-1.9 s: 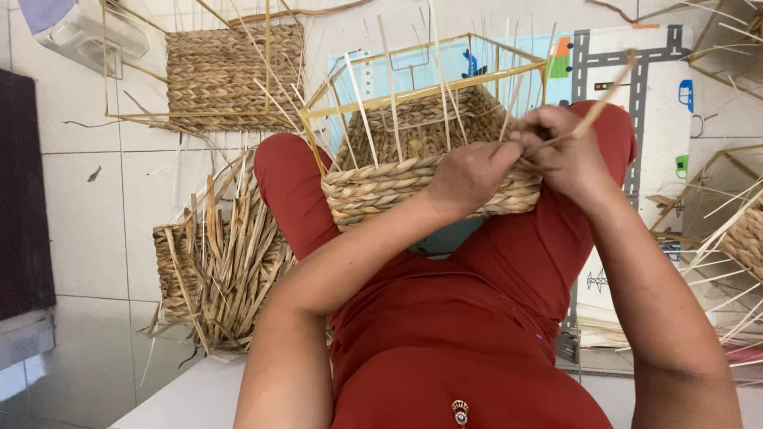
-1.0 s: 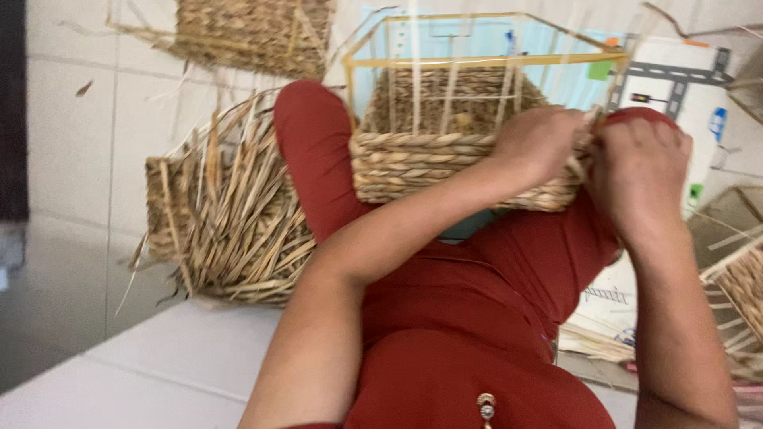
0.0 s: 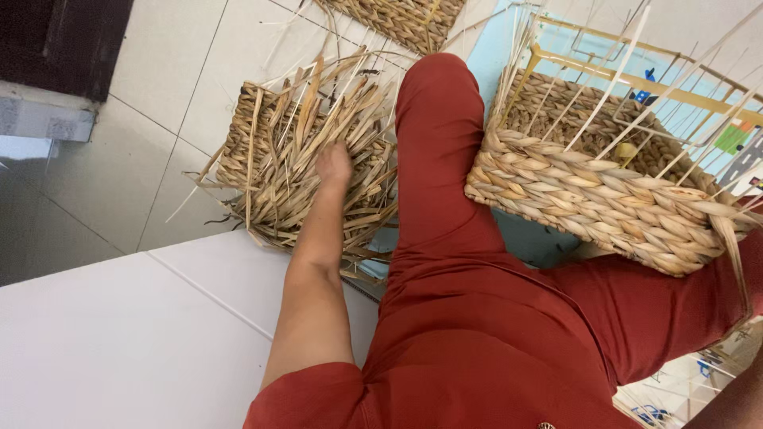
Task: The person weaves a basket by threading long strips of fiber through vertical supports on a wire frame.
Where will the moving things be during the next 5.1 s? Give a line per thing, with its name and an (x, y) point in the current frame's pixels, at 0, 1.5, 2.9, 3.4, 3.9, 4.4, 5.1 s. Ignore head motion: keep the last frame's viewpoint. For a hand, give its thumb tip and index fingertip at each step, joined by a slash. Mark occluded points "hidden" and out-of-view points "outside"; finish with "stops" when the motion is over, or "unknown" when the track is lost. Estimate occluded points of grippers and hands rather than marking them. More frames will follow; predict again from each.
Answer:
woven basket on gold wire frame: (608, 167) (633, 172) (657, 176) (612, 169) (612, 167) (605, 168) (598, 166)
wide tan fiber strip: hidden (357, 105) (760, 305) outside outside (752, 247) (762, 261)
thin brownish fiber strip: (733, 256) (733, 256) (733, 256) (720, 291) (706, 296) (742, 218) outside
left hand: (339, 141)/(336, 142) (347, 152)/(341, 149) (638, 241)/(640, 237) (741, 218)/(731, 206) (728, 210)/(731, 212) (730, 223)/(726, 213) (719, 211)/(715, 215)
right hand: (750, 252)/(740, 254) (752, 257)/(749, 245) outside outside (726, 228)/(737, 221) outside outside

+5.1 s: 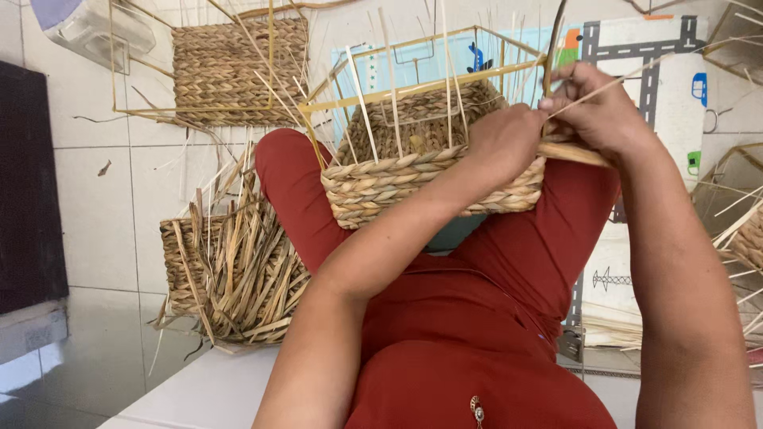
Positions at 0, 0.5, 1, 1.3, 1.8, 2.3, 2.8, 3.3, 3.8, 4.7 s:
woven basket on gold wire frame: (427, 145) (428, 140) (426, 143) (430, 138) (425, 136) (409, 138) (470, 159) (500, 165) (493, 173) (489, 175)
wide tan fiber strip: (578, 155) (568, 150) (575, 157) (594, 162) (584, 151) (620, 101) (476, 93) (463, 127) (462, 141) (445, 113)
thin brownish fiber strip: (553, 48) (594, 34) (566, 118) (610, 124) (628, 133) (580, 182) (525, 239) (438, 240) (434, 229) (432, 227)
left hand: (526, 133)/(529, 137) (525, 137)/(529, 132) (524, 140)/(530, 132) (541, 123)/(541, 115) (543, 124)/(549, 125) (526, 146)/(523, 139) (380, 166)/(375, 165) (367, 180)/(364, 170) (378, 181)/(380, 178) (388, 170)/(386, 172)
right hand: (546, 104)/(546, 89) (566, 94)/(562, 85) (594, 88)/(602, 96) (680, 108)/(667, 111) (594, 163)/(605, 160) (533, 162)/(544, 154) (630, 105)/(642, 100) (625, 149)/(651, 154) (413, 190)/(407, 185) (395, 179)/(400, 175)

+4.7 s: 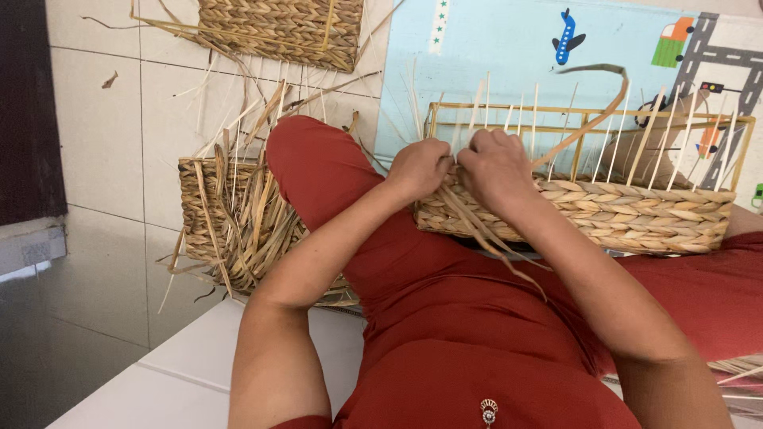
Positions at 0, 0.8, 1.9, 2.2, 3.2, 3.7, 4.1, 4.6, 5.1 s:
wide tan fiber strip: (582, 131) (620, 141) (620, 141) (528, 187) (554, 150) (532, 155) (596, 139) (671, 145) (671, 145)
left hand: (451, 158)/(448, 160) (457, 167)/(460, 163) (463, 161)/(456, 162) (467, 162)/(476, 158) (483, 163)/(478, 156) (472, 168)/(470, 159) (473, 156)/(465, 164) (472, 165)/(481, 160) (487, 169)/(482, 169)
right hand: (461, 174)/(466, 168) (508, 145)/(499, 138) (498, 178)/(504, 169) (534, 206)/(545, 207) (492, 175)/(481, 172) (492, 195)/(530, 134) (518, 180)/(517, 175) (476, 232)/(498, 217) (497, 178)/(506, 169)

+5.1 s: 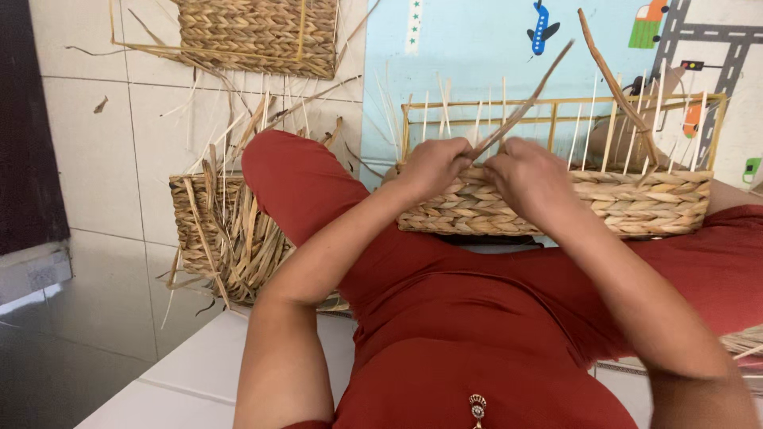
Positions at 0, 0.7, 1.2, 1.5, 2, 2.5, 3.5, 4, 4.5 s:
woven basket on gold wire frame: (557, 179) (553, 175) (543, 178) (560, 169) (535, 166) (535, 194) (555, 177) stops
long tan fiber strip: hidden hidden hidden hidden (236, 176) (424, 120) (587, 184) (615, 169) (678, 170)
left hand: (470, 164)/(466, 164) (472, 168)/(467, 167) (471, 156)/(470, 161) (280, 91)/(273, 66) (249, 186)/(253, 186) (432, 132)/(431, 126) (462, 167)/(458, 164) (460, 144)/(466, 126) (475, 163)/(473, 164)
right hand: (476, 172)/(484, 162) (497, 161)/(498, 141) (612, 168)/(625, 170) (667, 172)/(674, 168) (597, 153)/(606, 141) (454, 181)/(451, 164) (495, 175)/(502, 173) (492, 177)/(498, 169) (535, 171)/(523, 166)

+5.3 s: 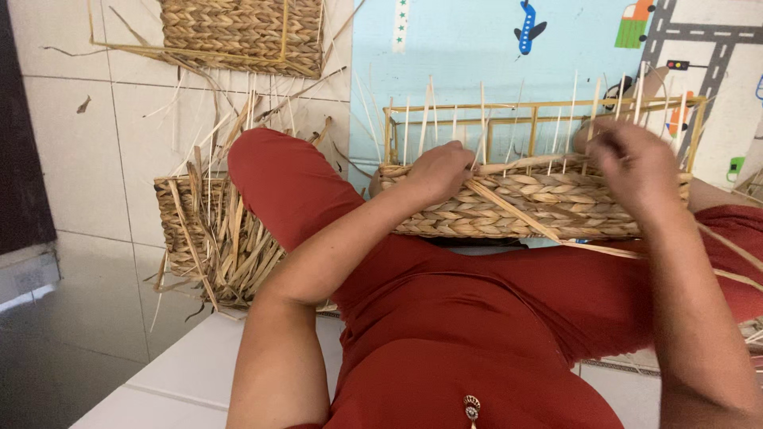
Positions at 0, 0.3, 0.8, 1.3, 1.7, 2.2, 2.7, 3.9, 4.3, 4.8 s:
long tan fiber strip: (560, 242) (560, 243) (626, 189) (556, 150) (592, 132) (592, 132) (592, 132) (592, 132) (645, 85) (618, 136)
left hand: (464, 173)/(468, 172) (474, 162)/(459, 172) (484, 178)/(490, 173) (495, 178)/(489, 181) (499, 169)/(496, 167) (493, 160)/(490, 170) (496, 172)/(497, 174) (504, 167)/(494, 177) (517, 162)/(519, 162) (519, 169)/(512, 159)
right hand: (578, 141)/(582, 122) (534, 188)/(539, 182) (515, 178)/(517, 171) (494, 164)/(487, 160) (513, 182)/(500, 191) (513, 188)/(518, 178) (524, 204)/(539, 193) (534, 183)/(541, 180) (538, 178)/(542, 162) (688, 134)/(711, 97)

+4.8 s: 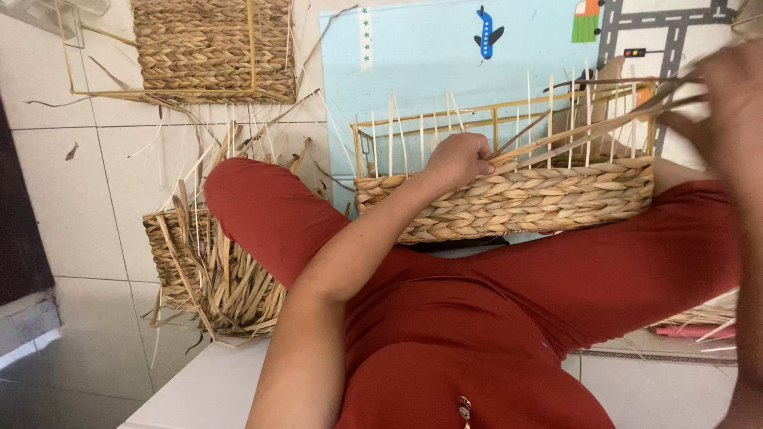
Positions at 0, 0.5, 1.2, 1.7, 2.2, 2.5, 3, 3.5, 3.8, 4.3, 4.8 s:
woven basket on gold wire frame: (504, 176) (508, 177) (508, 179) (484, 174) (462, 187) (464, 179) stops
long tan fiber strip: (584, 129) (563, 115) (460, 85) (468, 120) (457, 146) (475, 138) (538, 155) (544, 183) (559, 168) hidden hidden
left hand: (493, 169)/(485, 160) (497, 159)/(488, 163) (502, 167)/(496, 176) (479, 155)/(468, 169) (449, 169)/(446, 167) (455, 163)/(466, 158) (447, 184)/(448, 181) (446, 184)/(452, 182) (470, 169)/(467, 169) (465, 168)/(460, 169) (466, 160)/(464, 163)
right hand: (649, 120)/(666, 83) (508, 213)/(507, 207) (510, 149)/(509, 151) (566, 150)/(566, 137) (489, 166)/(494, 162) (501, 160)/(507, 125) (572, 160)/(565, 168) (660, 173)/(643, 182) (532, 197)/(517, 208) (518, 123)/(523, 122) (497, 150)/(479, 172)

